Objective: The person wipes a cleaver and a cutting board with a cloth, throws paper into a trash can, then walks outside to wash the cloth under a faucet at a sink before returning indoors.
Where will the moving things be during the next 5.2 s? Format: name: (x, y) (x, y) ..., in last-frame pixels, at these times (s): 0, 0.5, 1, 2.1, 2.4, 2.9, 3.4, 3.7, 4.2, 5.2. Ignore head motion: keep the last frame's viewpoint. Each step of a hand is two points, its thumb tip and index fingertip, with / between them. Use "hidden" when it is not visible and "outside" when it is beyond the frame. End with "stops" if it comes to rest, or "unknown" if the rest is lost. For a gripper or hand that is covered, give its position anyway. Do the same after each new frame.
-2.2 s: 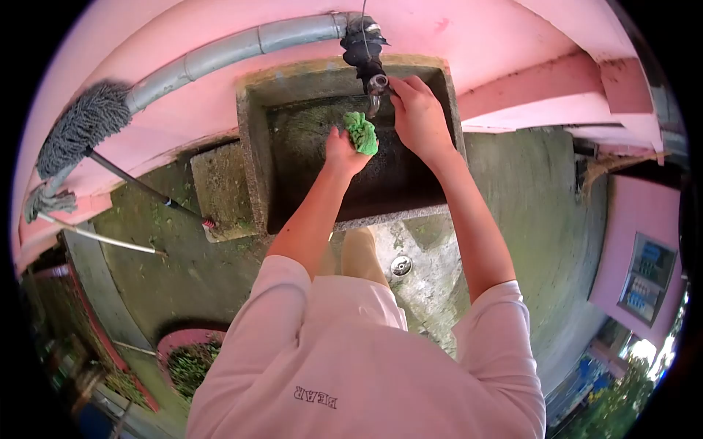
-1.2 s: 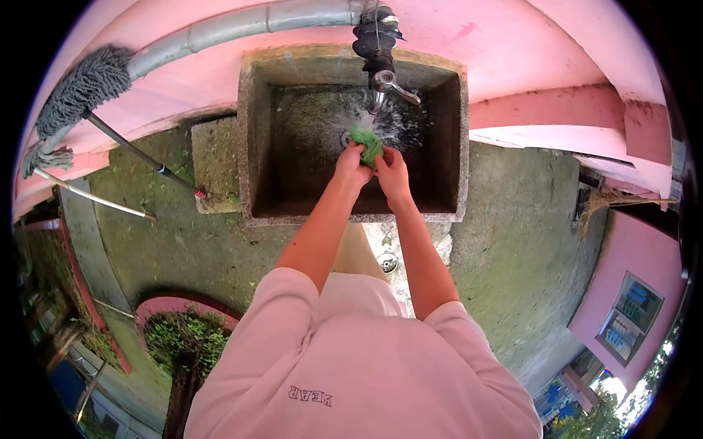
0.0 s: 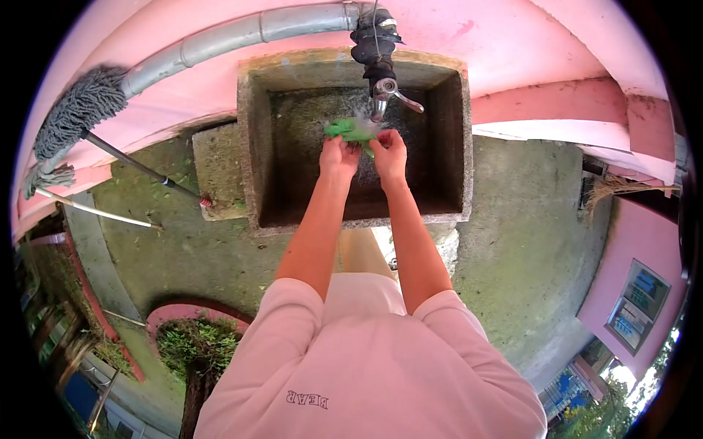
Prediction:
green cloth: (354, 131) (358, 131) (362, 130) (361, 144) (367, 151) (369, 147) (368, 139) (374, 145) (365, 141) (369, 129)
left hand: (339, 134)/(342, 127) (347, 129)/(350, 122) (358, 130)/(353, 126) (340, 134)/(348, 131) (360, 131)/(369, 134) (357, 129)/(370, 128) (355, 122)/(368, 122) (367, 124)/(377, 126) (365, 120)/(373, 116) (367, 125)/(369, 129)
right hand: (371, 142)/(376, 140) (380, 162)/(381, 156) (368, 140)/(374, 137) (385, 125)/(374, 121) (374, 135)/(366, 133) (414, 124)/(420, 116) (402, 118)/(412, 130) (388, 120)/(379, 122) (373, 120)/(369, 112) (372, 117)/(368, 113)

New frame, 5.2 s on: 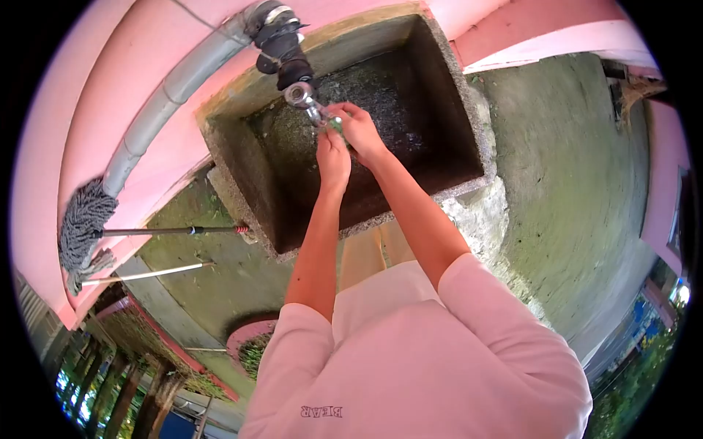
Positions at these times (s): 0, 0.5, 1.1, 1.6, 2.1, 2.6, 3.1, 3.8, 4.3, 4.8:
green cloth: (335, 126) (330, 144) (325, 147) (317, 140) (310, 141) (318, 141) (339, 129) (272, 188) (318, 141) (333, 142)
left hand: (330, 123)/(339, 124) (316, 146)/(330, 140) (309, 144)/(308, 138) (283, 136)/(285, 139) (259, 143)/(267, 146) (289, 164)/(284, 149) (290, 138)/(290, 133) (305, 156)/(314, 156) (309, 157)/(306, 139) (319, 114)/(331, 114)
right hand: (331, 114)/(327, 110) (321, 119)/(319, 122) (329, 141)/(325, 133) (339, 132)/(339, 128) (356, 103)/(354, 104) (368, 129)/(359, 112) (380, 93)/(373, 92) (377, 119)/(373, 115) (348, 137)/(344, 125) (333, 134)/(339, 123)

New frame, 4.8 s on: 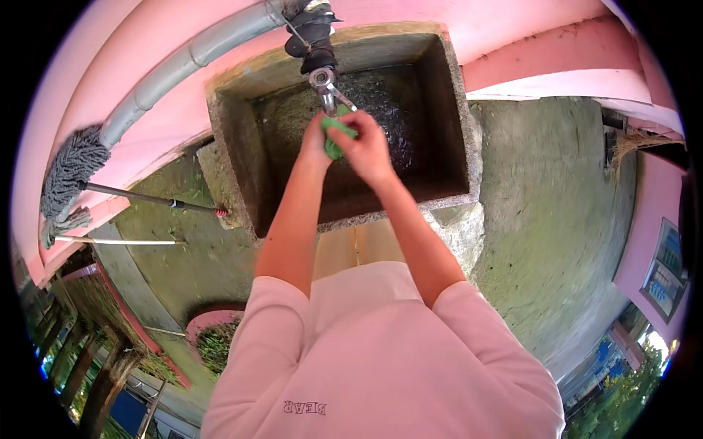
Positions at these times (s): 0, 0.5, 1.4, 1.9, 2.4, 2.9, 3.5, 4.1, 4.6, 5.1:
green cloth: (336, 135) (350, 138) (341, 114) (332, 139) (350, 133) (340, 125) (345, 130) (335, 140) (329, 132) (320, 137)
left hand: (327, 107)/(338, 109) (338, 114)/(347, 115) (327, 115)/(341, 112) (325, 130)/(334, 125) (342, 117)/(351, 106) (329, 105)/(335, 97) (330, 114)/(344, 117) (321, 135)/(334, 124) (306, 126)/(319, 128) (287, 123)/(297, 127)
right hand: (339, 126)/(347, 117) (344, 104)/(348, 105) (334, 119)/(334, 107) (338, 89)/(327, 105) (351, 106)/(346, 88) (334, 119)/(330, 99) (334, 108)/(330, 103) (329, 100)/(326, 107) (345, 112)/(338, 106) (343, 137)/(342, 129)

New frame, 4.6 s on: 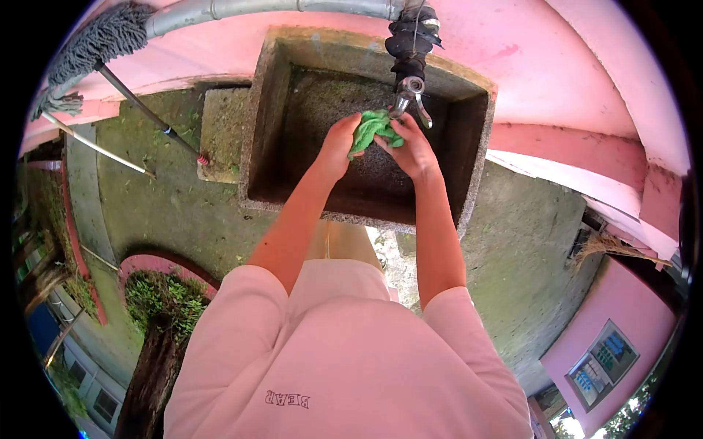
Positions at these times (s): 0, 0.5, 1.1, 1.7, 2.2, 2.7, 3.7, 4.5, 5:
green cloth: (373, 130) (365, 131) (358, 129) (359, 134) (371, 122) (383, 132) (394, 123) (392, 137) hidden
left hand: (357, 115)/(366, 123) (350, 104)/(353, 112) (322, 127)/(310, 124) (326, 129)/(320, 119) (329, 128)/(324, 114) (361, 145)/(365, 120) (378, 117)/(386, 119) (385, 116)/(393, 124) (378, 111)/(384, 119)
right hand: (397, 120)/(391, 112) (381, 140)/(382, 133) (404, 113)/(406, 112) (407, 124)/(399, 112) (431, 116)/(425, 109) (409, 124)/(406, 113) (389, 111)/(395, 116) (404, 106)/(401, 111) (386, 119)/(384, 108)

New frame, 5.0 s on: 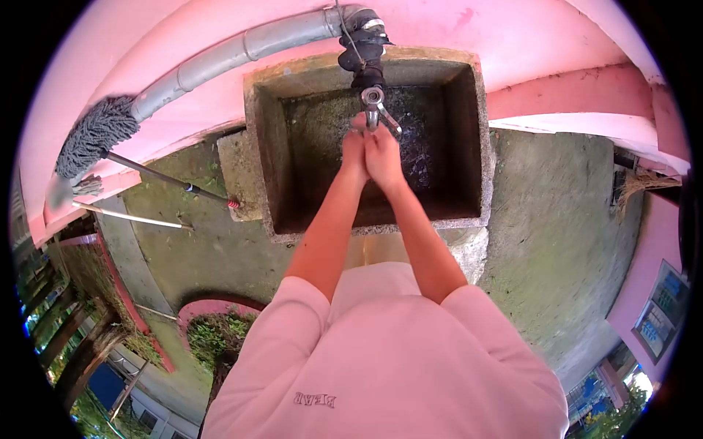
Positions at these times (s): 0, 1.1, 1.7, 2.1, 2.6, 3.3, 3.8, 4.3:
green cloth: hidden (351, 157) (363, 163) (383, 202) (361, 194) hidden hidden (316, 180)
left hand: (364, 124)/(372, 129) (344, 164)/(346, 144) (355, 215)/(362, 185) (360, 198)/(382, 177) (368, 213)/(360, 211) (345, 195)/(340, 192) (349, 199)/(342, 193) (307, 219)/(286, 205)
right hand: (372, 130)/(367, 119) (409, 142)/(393, 128) (372, 159)/(354, 163) (364, 237)/(372, 228) (365, 188)/(365, 176) (339, 233)/(339, 233) (359, 189)/(345, 162) (319, 204)/(317, 198)

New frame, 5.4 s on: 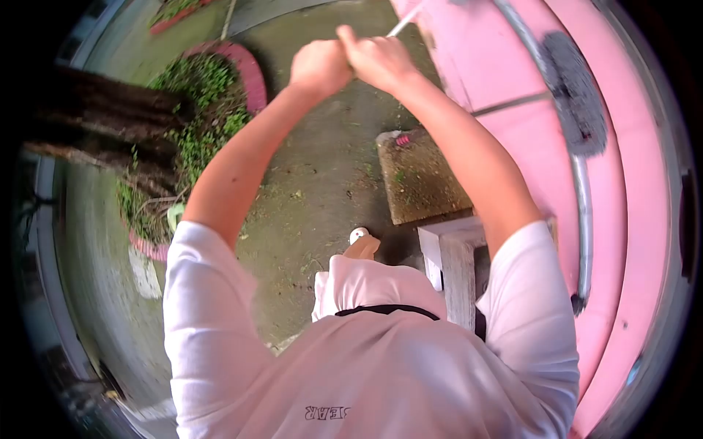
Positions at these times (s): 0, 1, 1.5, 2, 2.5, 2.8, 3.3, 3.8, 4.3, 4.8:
green cloth: hidden (393, 16) outside outside outside outside outside outside outside (119, 12)
left hand: (343, 69)/(338, 68) (198, 196)/(189, 207) (202, 46)/(201, 49) unknown
right hand: (358, 52)/(356, 40) (392, 20)/(395, 14) outside outside outside outside outside outside outside (121, 9)/(121, 10)

